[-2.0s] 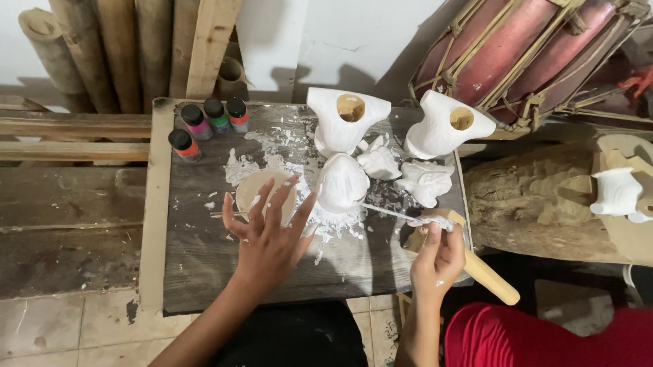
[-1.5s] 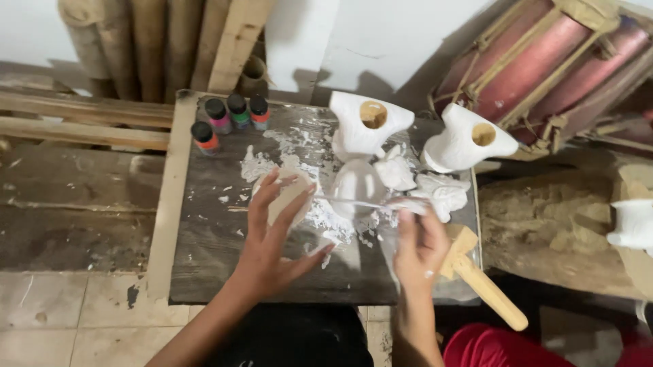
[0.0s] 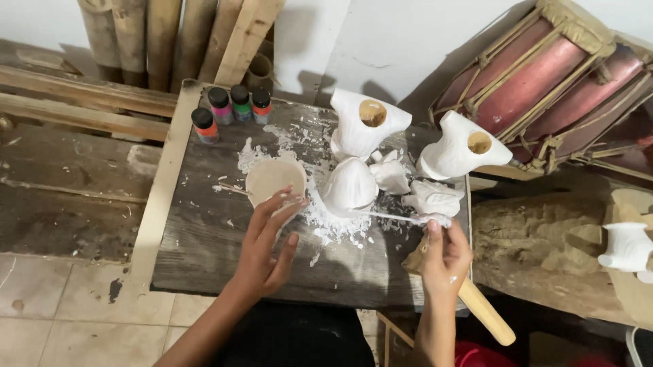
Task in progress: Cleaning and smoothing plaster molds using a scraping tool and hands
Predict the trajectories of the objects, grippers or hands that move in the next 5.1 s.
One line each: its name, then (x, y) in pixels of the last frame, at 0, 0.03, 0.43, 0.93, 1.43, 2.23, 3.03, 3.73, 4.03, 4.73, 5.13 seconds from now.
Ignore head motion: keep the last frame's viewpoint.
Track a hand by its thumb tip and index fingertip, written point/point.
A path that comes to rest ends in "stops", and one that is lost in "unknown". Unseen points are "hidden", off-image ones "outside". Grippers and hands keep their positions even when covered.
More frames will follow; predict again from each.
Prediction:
thin white-coated brush tool: (390, 216) (390, 216) (391, 232) (396, 230) (400, 233) (398, 236) (410, 227) (396, 197) (306, 182) (297, 180) (384, 195)
left hand: (293, 233)/(303, 204) (293, 233)/(303, 204) (316, 248)/(324, 226) (333, 252)/(331, 224) (342, 251)/(329, 214) (345, 254)/(332, 213) (347, 264)/(336, 220) (333, 263)/(338, 258) (331, 258)/(330, 256) (316, 245)/(322, 241) (320, 247)/(320, 247)
right hand: (433, 222)/(429, 219) (433, 223)/(428, 220) (418, 242)/(408, 234) (424, 241)/(414, 236) (427, 245)/(417, 242) (418, 244)/(408, 236) (445, 243)/(435, 229) (443, 208)/(437, 202) (305, 188)/(303, 182) (307, 190)/(294, 189) (435, 204)/(427, 204)

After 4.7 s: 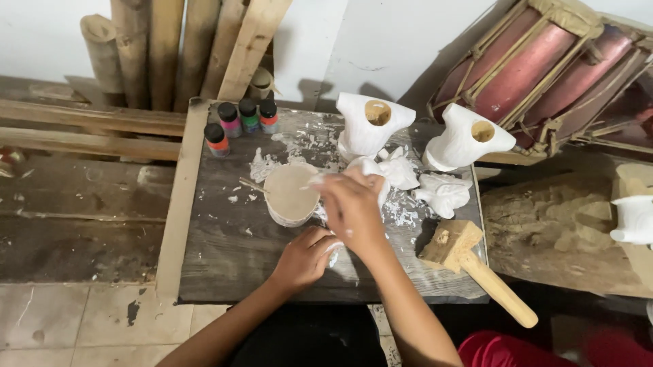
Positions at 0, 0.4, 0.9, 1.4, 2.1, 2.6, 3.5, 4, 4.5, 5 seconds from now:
thin white-coated brush tool: (314, 182) (398, 191) (407, 177) (407, 197) (408, 189) (402, 172) (389, 189) (384, 189) (393, 174) (391, 196)
left hand: (334, 245)/(340, 241) (338, 247)/(338, 247) (340, 238)/(341, 237) (344, 229)/(347, 226) stops
right hand: (325, 192)/(312, 192) (449, 195)/(441, 196) (454, 178)/(447, 182) (454, 193)/(448, 196) (453, 184)/(446, 183) (443, 168)/(435, 171) (435, 188)/(426, 190) (420, 190)/(416, 199) (435, 180)/(426, 180) (426, 199)/(422, 203)

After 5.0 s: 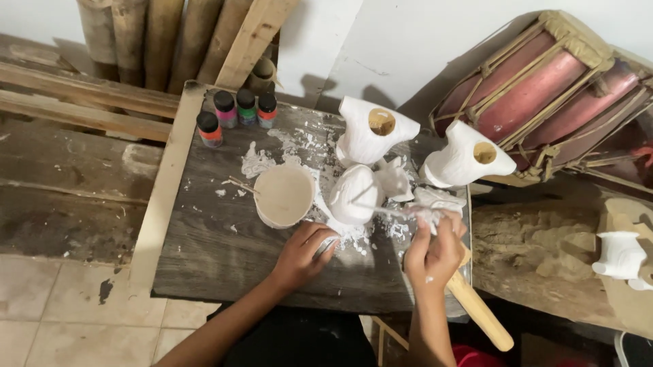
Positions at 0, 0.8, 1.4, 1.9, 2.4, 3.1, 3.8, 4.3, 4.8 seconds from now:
thin white-coated brush tool: (386, 210) (395, 206) (390, 186) (402, 175) (402, 181) (397, 201) (391, 192) (384, 205) (398, 183)
right hand: (422, 217)/(417, 220) (439, 210)/(429, 207) (429, 194)/(423, 199) (447, 184)/(440, 189) (446, 192)/(440, 195) (441, 210)/(435, 216) (431, 197)/(425, 197) (427, 215)/(422, 224) (446, 193)/(441, 200)

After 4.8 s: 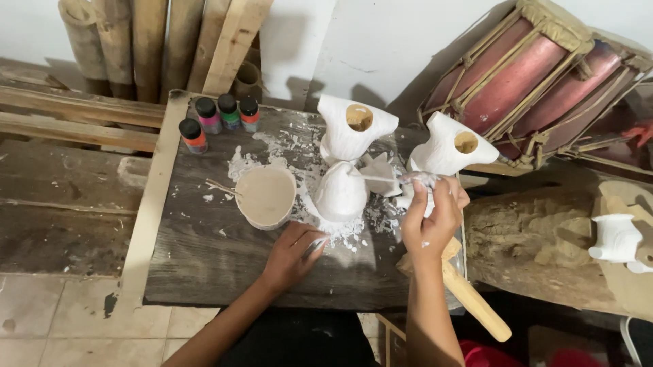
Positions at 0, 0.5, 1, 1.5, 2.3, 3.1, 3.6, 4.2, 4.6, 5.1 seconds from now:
white carved puppet head: (340, 192) (340, 192) (340, 192) (340, 192) (340, 192) (340, 192) (341, 191) (341, 197) (352, 199) (368, 206)
thin white-coated brush tool: (380, 178) (387, 202) (396, 193) (312, 186) (277, 200) stops
left hand: (324, 240)/(325, 238) (325, 241)/(322, 242) (324, 239)/(325, 241) (322, 240)/(327, 237) (317, 248)/(314, 222) (319, 226)/(311, 199) (316, 214)/(315, 192) (315, 229)/(310, 204) (326, 235)/(321, 203) (343, 254)/(347, 214)
right hand: (421, 184)/(418, 191) (430, 205)/(426, 217) (438, 196)/(436, 204) (350, 193)/(341, 192) (379, 224)/(375, 215) (376, 210)/(369, 206) (370, 218)/(367, 202) (372, 220)/(365, 214) (383, 223)/(378, 221) (401, 227)/(393, 218)

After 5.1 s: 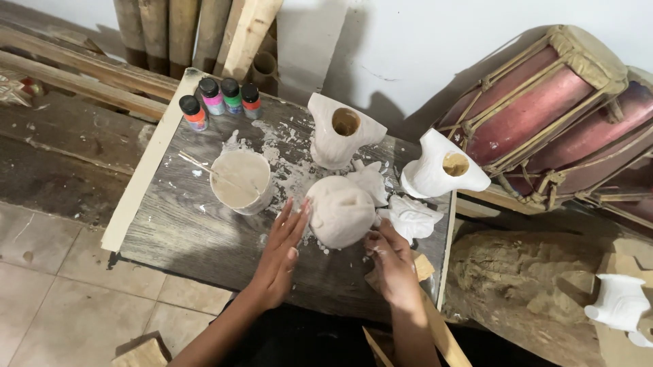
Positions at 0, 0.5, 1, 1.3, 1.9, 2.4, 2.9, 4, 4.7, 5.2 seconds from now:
white carved puppet head: (340, 211) (349, 215) (347, 212) (347, 212) (335, 180) (287, 120) (254, 96) (263, 125) (270, 133) (267, 137)
left hand: (292, 250)/(307, 213) (304, 268)/(324, 227) (305, 269)/(322, 222) (301, 266)/(301, 209) (270, 230)/(285, 160) (209, 139)/(245, 83) (178, 80)/(216, 48) (200, 105)/(239, 104) (219, 112)/(249, 111) (216, 121)/(249, 111)
right hand: (374, 239)/(368, 229) (398, 219)/(375, 207) (394, 223)/(376, 213) (392, 221)/(378, 211) (393, 201)/(381, 200) (336, 162)/(316, 156) (299, 167)/(299, 136) (300, 186)/(305, 155) (294, 188)/(303, 161) (289, 196)/(299, 171)

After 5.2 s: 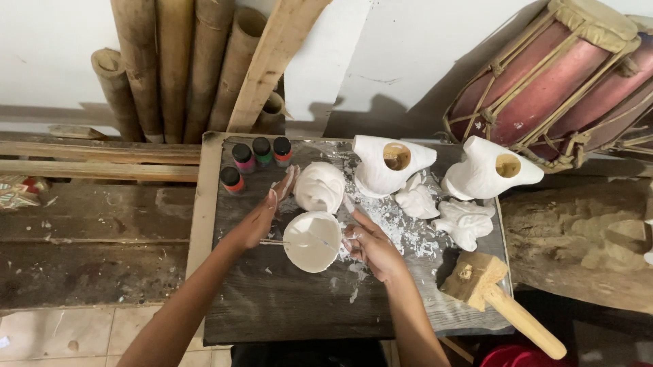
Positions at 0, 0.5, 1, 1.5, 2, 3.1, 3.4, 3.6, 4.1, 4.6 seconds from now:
left hand: (274, 190)/(296, 168) (267, 191)/(289, 178) (263, 192)/(293, 183) (272, 184)/(297, 171) (275, 191)/(299, 177) (367, 311)/(367, 304) (405, 267)/(401, 260) (396, 241)/(391, 242) (375, 237)/(385, 239) (392, 250)/(388, 250)
right hand: (352, 235)/(349, 206) (350, 240)/(347, 210) (351, 236)/(346, 208) (351, 230)/(348, 201) (353, 234)/(351, 210) (388, 251)/(380, 235) (398, 239)/(396, 242) (404, 236)/(403, 239) (419, 232)/(418, 235) (400, 263)/(404, 269)

